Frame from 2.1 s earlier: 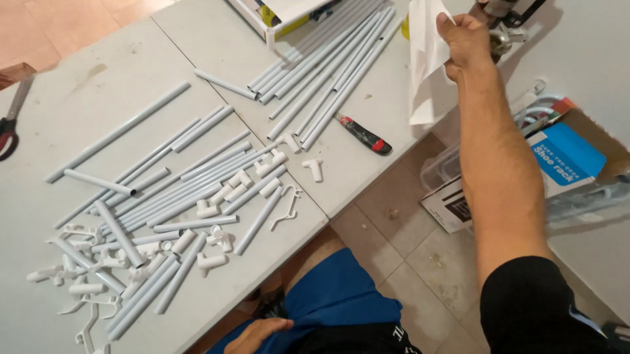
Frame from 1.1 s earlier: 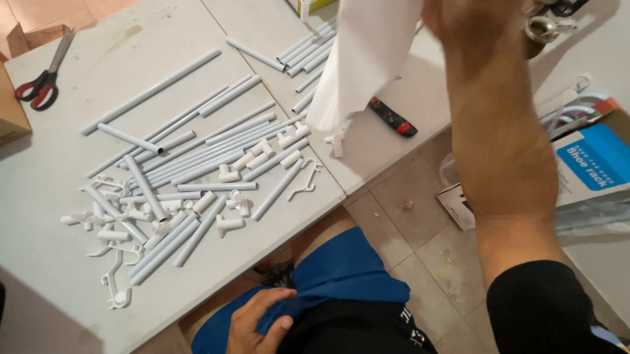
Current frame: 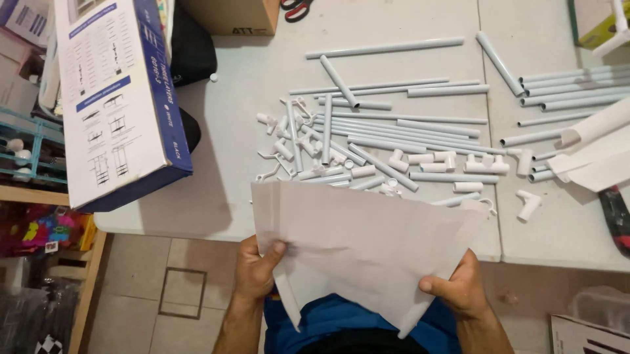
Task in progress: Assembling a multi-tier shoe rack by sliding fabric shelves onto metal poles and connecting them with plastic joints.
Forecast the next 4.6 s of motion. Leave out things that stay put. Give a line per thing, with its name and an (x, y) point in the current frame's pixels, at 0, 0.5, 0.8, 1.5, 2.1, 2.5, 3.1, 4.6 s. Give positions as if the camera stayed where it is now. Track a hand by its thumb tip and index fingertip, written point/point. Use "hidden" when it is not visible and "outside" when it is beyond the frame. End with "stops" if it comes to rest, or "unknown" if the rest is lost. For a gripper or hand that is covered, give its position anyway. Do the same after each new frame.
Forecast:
white fabric shelf sheet: (362, 251) (364, 239) (358, 237) (311, 264) (290, 254) (287, 260) (294, 270) (329, 184)
thin white metal pole: (397, 89) (397, 89) (397, 89) (397, 89) (400, 83) (445, 73) (451, 214) (377, 302)
left hand: (283, 247)/(287, 244) (265, 239)/(266, 228) (256, 227)/(254, 217) (330, 207)/(327, 205) (269, 229)/(278, 228) (265, 232)/(275, 235) (284, 187)/(284, 187) (356, 266)/(380, 275)
right hand: (420, 281)/(426, 244) (456, 290)/(444, 239) (462, 255)/(478, 232) (395, 115)/(396, 107) (387, 89)/(388, 87) (408, 79)/(412, 85) (449, 233)/(447, 223) (394, 279)/(383, 281)

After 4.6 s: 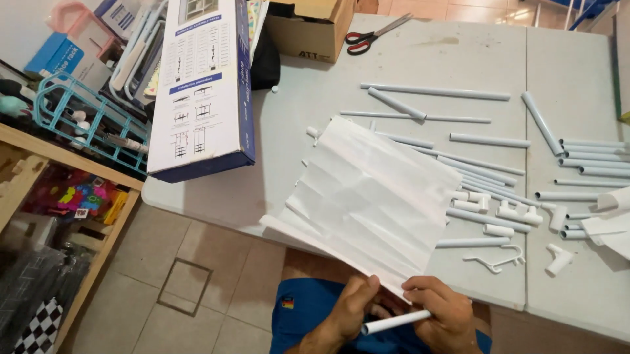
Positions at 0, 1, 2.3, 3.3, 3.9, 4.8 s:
white fabric shelf sheet: (369, 202) (362, 189) (362, 183) stops
thin white metal pole: (399, 321) (473, 302) (464, 304) (465, 308) stops
left hand: (382, 283)/(401, 298) (371, 264)/(382, 266) (366, 250)/(382, 246) (371, 247)/(383, 243) (370, 247)/(383, 243) (379, 245)/(385, 247)
right hand: (418, 302)/(408, 301) (430, 295)/(424, 291) (463, 299)/(461, 310) (462, 302)/(460, 311) (463, 301)/(460, 311) (458, 299)/(459, 304)

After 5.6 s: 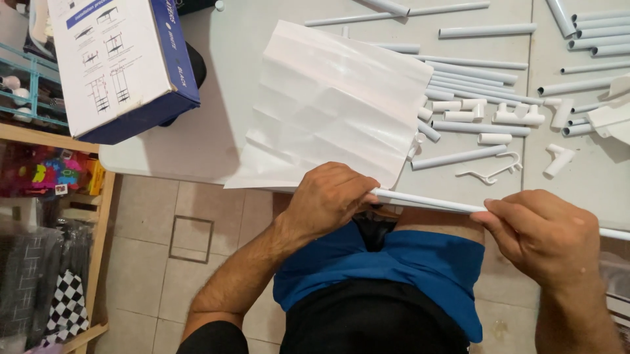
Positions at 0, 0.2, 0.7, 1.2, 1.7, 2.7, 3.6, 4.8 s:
white fabric shelf sheet: (333, 110) (333, 110) (334, 109) (327, 123) (332, 127) (351, 142) (355, 225) (346, 243)
thin white metal pole: (497, 211) (497, 212) (503, 220) (416, 194) (359, 202) (343, 228) (363, 266) hidden
thin white metal pole: (445, 60) (445, 60) (445, 60) (445, 60) (445, 60) (445, 60) (445, 60) (510, 161)
left hand: (381, 198)/(372, 188) (383, 198)/(373, 188) (400, 205)/(375, 208) (373, 186)/(368, 195) (402, 210)/(397, 203) (366, 65)/(362, 50) (354, 192)/(352, 189) (370, 251)/(359, 249)
right hand: (474, 213)/(492, 210) (475, 213)/(496, 213) (449, 216)/(463, 208) (575, 202)/(577, 199) (489, 209)/(474, 203) (433, 232)/(431, 234) (490, 83)/(481, 69) (513, 206)/(514, 206)

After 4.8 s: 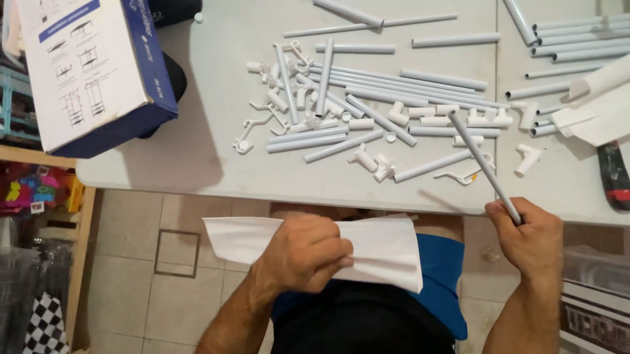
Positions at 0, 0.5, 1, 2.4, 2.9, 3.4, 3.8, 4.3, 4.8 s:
white fabric shelf sheet: (330, 251) (346, 291) (352, 261) (337, 265) (336, 268) (336, 261) (335, 264) (334, 264) (330, 266)
thin white metal pole: hidden (362, 304) hidden (345, 278) (343, 278) (343, 272) (342, 267) (342, 261) (338, 264)
thin white metal pole: (484, 165) (440, 173) (424, 177) (481, 219) (479, 219) (412, 234) (411, 218) (404, 200) (486, 203)
left hand: (353, 257)/(343, 255) (343, 244)/(348, 246) (386, 219)/(395, 215) (349, 236)/(367, 208) (350, 240)/(370, 215) (379, 224)/(380, 206) (380, 223)/(379, 204) (369, 221)/(371, 216) (364, 223)/(367, 216)
right hand: (491, 208)/(492, 208) (493, 218)/(487, 209) (399, 238)/(402, 233) (501, 220)/(497, 212) (500, 220)/(497, 212) (394, 235)/(391, 224) (381, 220)/(390, 225) (422, 217)/(416, 215) (493, 200)/(491, 191)

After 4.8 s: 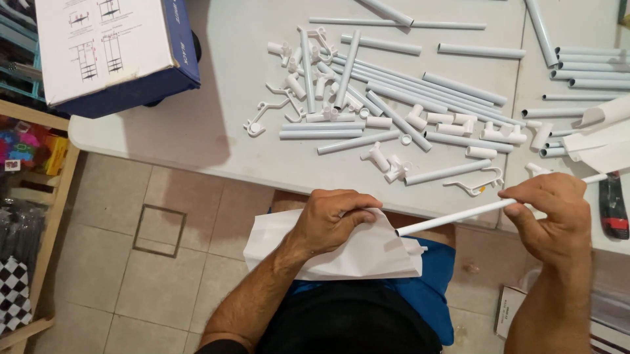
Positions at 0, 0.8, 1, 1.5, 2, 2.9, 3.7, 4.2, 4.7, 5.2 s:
white fabric shelf sheet: (337, 252) (335, 259) (336, 260) (332, 259) (333, 252) (332, 237) (330, 218) (351, 202) (342, 212) (343, 173)
thin white metal pole: (345, 251) (340, 258) (341, 258) (339, 258) (337, 259) (343, 264) (342, 254) (344, 246) (345, 240) (337, 234)
thin white metal pole: (497, 206) (492, 183) (493, 182) (498, 180) (510, 187) (530, 194) (465, 173) (365, 155) (356, 168) (323, 122)
left hand: (376, 213)/(379, 205) (378, 229)/(386, 217) (380, 232)/(387, 219) (383, 235)/(394, 221) (381, 211)/(381, 201) (384, 185)/(380, 193) (382, 172)/(368, 175) (426, 175)/(414, 173) (394, 185)/(391, 177) (369, 118)/(356, 124)
right hand: (503, 204)/(500, 196) (492, 183)/(491, 176) (493, 182)/(493, 176) (496, 182)/(498, 174) (511, 183)/(522, 183) (497, 192)/(511, 194) (537, 188)/(548, 184) (459, 188)/(481, 154) (391, 258)/(391, 236) (403, 253)/(400, 234)

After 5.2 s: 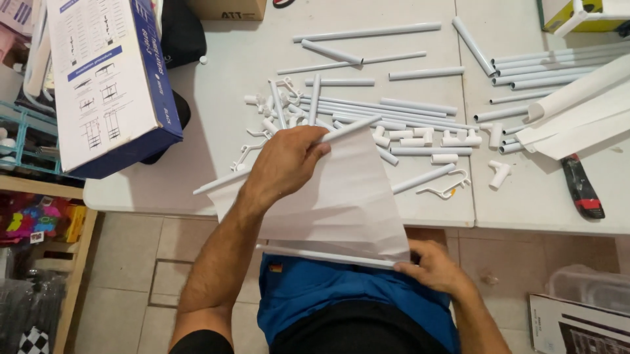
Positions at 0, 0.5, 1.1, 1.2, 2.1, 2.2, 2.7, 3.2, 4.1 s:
white fabric shelf sheet: (320, 197) (377, 210) (370, 239) (345, 233) (349, 230) (345, 230) (340, 230) (343, 228) (336, 226)
thin white metal pole: (330, 257) (460, 263) (463, 249) (436, 239) (441, 235) (436, 233) (434, 235) (436, 232) (412, 183)
thin white metal pole: (287, 154) (285, 149) (276, 228) (264, 225) (273, 221) (274, 224) (269, 227) (271, 223) (265, 226)
white plastic corner joint: (499, 172) (499, 172) (499, 172) (499, 172) (499, 172) (499, 172) (505, 163) (502, 153) (357, 166)
left hand: (325, 145)/(316, 152) (298, 160)/(299, 150) (281, 188)/(280, 179) (269, 191)/(268, 182) (277, 185)/(276, 174) (279, 187)/(278, 172) (267, 182)/(270, 174) (271, 180)/(273, 173) (271, 191)/(274, 172)
right hand: (394, 266)/(389, 247) (530, 254)/(538, 230) (463, 164)/(465, 145) (427, 198)/(440, 161) (457, 215)/(462, 204) (486, 199)/(487, 195) (498, 168)/(514, 158) (498, 165)/(514, 142) (354, 178)/(351, 157)

